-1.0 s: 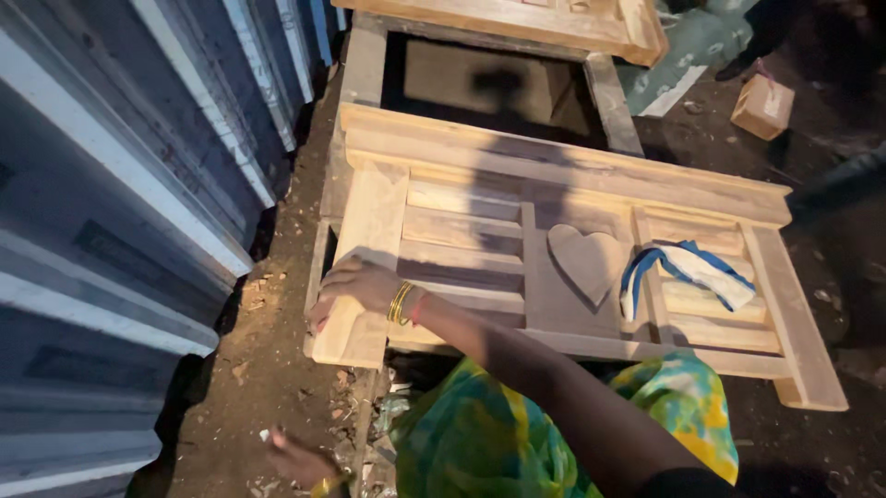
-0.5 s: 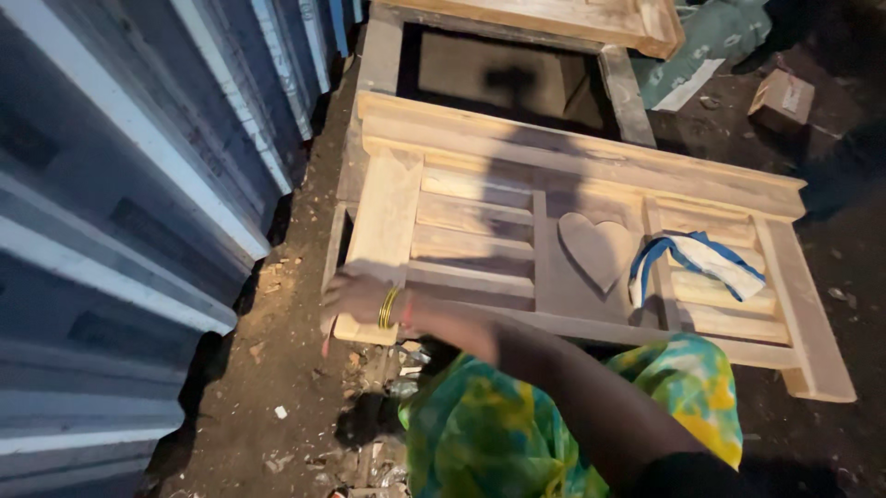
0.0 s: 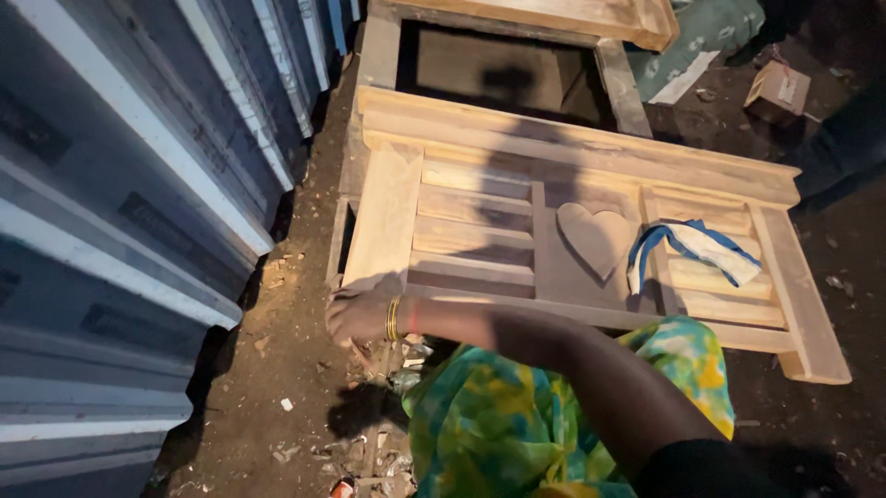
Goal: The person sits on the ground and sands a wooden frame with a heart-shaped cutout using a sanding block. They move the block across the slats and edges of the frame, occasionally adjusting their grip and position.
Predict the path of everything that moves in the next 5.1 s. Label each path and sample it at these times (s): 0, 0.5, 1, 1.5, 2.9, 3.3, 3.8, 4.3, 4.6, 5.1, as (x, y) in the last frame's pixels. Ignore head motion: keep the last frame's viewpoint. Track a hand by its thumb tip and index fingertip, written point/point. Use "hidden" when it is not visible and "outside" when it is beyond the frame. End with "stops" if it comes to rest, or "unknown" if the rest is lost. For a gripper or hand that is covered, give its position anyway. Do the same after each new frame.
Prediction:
reddish sandpaper piece: (360, 351) (333, 348) (332, 291) (338, 264) hidden (352, 192) (326, 326) (333, 288) (369, 343) (388, 284)
right hand: (355, 336)/(340, 337) (348, 306)/(328, 311) (358, 267)/(336, 269) (360, 242)/(344, 242) (355, 225)/(348, 229) (360, 168)/(352, 168) (350, 311)/(328, 306) (366, 276)/(337, 272) (371, 332)/(344, 330) (415, 311)/(403, 312)

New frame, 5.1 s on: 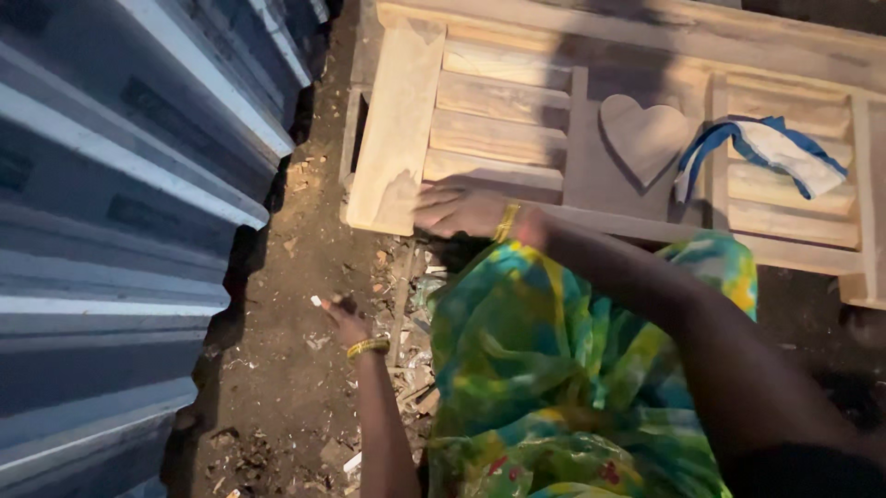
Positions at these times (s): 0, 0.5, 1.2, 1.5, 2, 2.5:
reddish sandpaper piece: (424, 196) (540, 202) (543, 188) (567, 178) (579, 144) (580, 96)
left hand: (325, 298)/(339, 290) (417, 168)/(390, 158) (412, 174)/(385, 161) (414, 173)/(384, 162) (413, 172)/(381, 165) (419, 172)/(390, 162)
right hand: (451, 227)/(438, 227) (565, 219)/(562, 192) (565, 198)/(561, 179) (566, 188)/(575, 157) (552, 180)/(572, 142) (554, 126)/(569, 98)

